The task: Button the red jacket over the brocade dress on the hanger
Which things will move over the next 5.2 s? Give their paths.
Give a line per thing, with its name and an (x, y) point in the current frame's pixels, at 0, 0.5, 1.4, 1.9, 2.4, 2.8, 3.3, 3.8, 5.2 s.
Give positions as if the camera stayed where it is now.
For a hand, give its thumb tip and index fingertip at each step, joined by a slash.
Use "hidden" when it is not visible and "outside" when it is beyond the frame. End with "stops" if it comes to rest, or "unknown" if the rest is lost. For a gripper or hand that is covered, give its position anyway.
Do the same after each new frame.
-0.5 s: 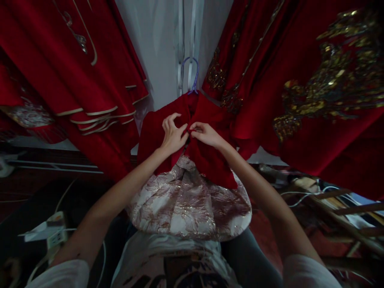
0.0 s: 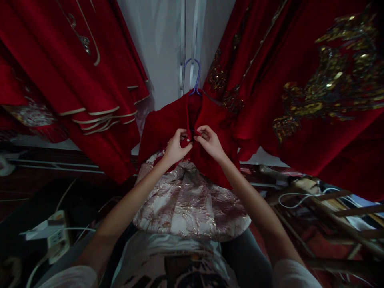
left hand: (190, 143)/(187, 133) (189, 145)/(191, 139) (193, 141)/(194, 141) (194, 140)/(193, 142) (198, 147)/(202, 137) (197, 144)/(201, 138) (183, 145)/(190, 147) (189, 156)/(187, 152) (177, 146)/(176, 143)
right hand: (195, 137)/(198, 132) (197, 140)/(196, 133) (196, 139)/(194, 129) (196, 139)/(194, 130) (200, 140)/(201, 126) (216, 142)/(220, 126) (202, 152)/(199, 153) (187, 167)/(191, 155) (181, 143)/(179, 141)

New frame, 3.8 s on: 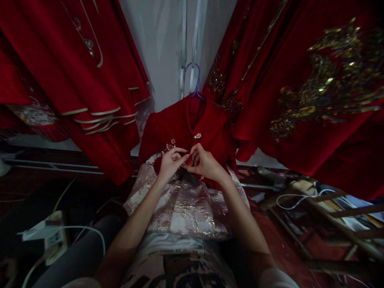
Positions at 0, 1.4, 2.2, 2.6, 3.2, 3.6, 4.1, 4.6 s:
left hand: (189, 156)/(187, 152) (177, 147)/(177, 143) (163, 157)/(168, 155) (172, 165)/(171, 164) (171, 163)/(171, 160) (174, 168)/(176, 165) stops
right hand: (187, 167)/(191, 155) (181, 144)/(179, 141) (195, 158)/(193, 158) (189, 169)/(191, 165) (191, 169)/(192, 166) (180, 164)/(183, 161) (179, 164)/(179, 162) (179, 163)/(179, 162)

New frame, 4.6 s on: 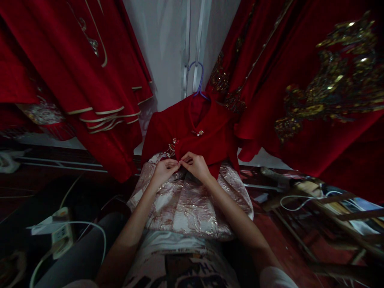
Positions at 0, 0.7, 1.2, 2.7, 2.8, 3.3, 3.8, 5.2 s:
small red jacket: (191, 138) (190, 137) (190, 138) (193, 137) (193, 137) (197, 138) (201, 139) (198, 122)
left hand: (180, 166)/(179, 164) (174, 165)/(175, 160) (178, 166)/(177, 164) (181, 145)/(181, 146) (183, 143)/(184, 145) (200, 135)/(198, 131) (202, 138)/(203, 136) (172, 117)/(168, 116)
right hand: (182, 162)/(181, 161) (186, 160)/(185, 158) (185, 162)/(184, 160) (198, 174)/(196, 171) (199, 176)/(197, 172) (207, 182)/(202, 178) (209, 177)/(206, 173) (226, 107)/(233, 113)

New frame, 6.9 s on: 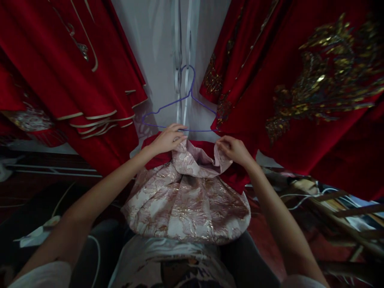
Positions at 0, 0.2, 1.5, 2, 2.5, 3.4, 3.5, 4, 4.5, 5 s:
small red jacket: (198, 146) (198, 146) (198, 146) (198, 146) (198, 146) (198, 146) (198, 146) (198, 146) (186, 141) (186, 140)
left hand: (186, 138)/(185, 142) (193, 142)/(193, 143) (189, 148)/(190, 149) (195, 146)/(196, 147) (163, 121)/(169, 123) (150, 115)/(155, 119) (162, 110)/(165, 115) (150, 119)/(151, 126) (155, 133)/(155, 135) (143, 122)/(143, 123)
right hand: (219, 144)/(217, 144) (217, 131)/(214, 131) (245, 126)/(242, 126) (227, 112)/(225, 111) (221, 112)/(221, 112) stops

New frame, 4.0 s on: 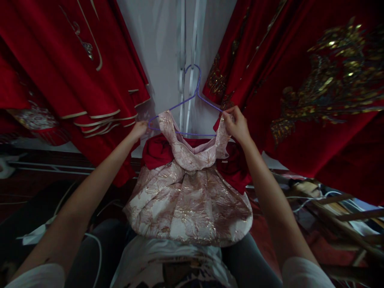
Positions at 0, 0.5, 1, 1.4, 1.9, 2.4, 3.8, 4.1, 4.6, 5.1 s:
small red jacket: (195, 142) (194, 143) (193, 141) (188, 134) (192, 128) (195, 127) (198, 128) (194, 131) (189, 139) (191, 139)
pink brocade dress: (190, 190) (190, 190) (190, 189) (190, 190) (192, 191) (190, 191) (189, 204) stops
left hand: (153, 119)/(154, 125) (158, 133)/(158, 135) (146, 121)/(146, 123) (170, 111)/(168, 119) (184, 122)/(179, 122) (183, 121)/(178, 121) (186, 124)/(180, 124) (187, 125)/(182, 124) (191, 143)/(195, 140) (192, 140)/(187, 135)
right hand: (225, 113)/(224, 114) (225, 113)/(224, 114) (224, 113)/(225, 114) (223, 114)/(226, 116) (217, 109)/(221, 120) (223, 117)/(224, 111) (241, 123)/(247, 119) (216, 112)/(216, 120) (196, 128)/(199, 130) (198, 132)/(202, 131)

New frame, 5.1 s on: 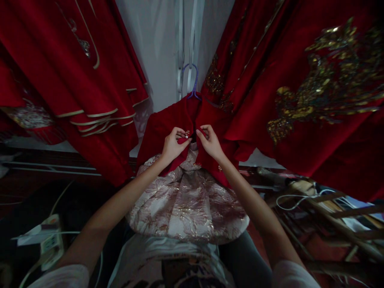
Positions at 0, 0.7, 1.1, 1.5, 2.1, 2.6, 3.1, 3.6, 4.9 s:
left hand: (190, 139)/(185, 134) (190, 141)/(191, 138) (188, 140)/(189, 137) (189, 142)/(191, 138) (193, 140)/(192, 140) (193, 141)/(194, 142) (192, 142)/(197, 144) (182, 153)/(185, 158) (175, 149)/(175, 145)
right hand: (197, 132)/(200, 130) (195, 138)/(199, 131) (196, 135)/(198, 131) (196, 134)/(197, 131) (197, 136)/(194, 131) (195, 139)/(195, 132) (205, 143)/(210, 137) (205, 150)/(203, 149) (179, 146)/(177, 145)

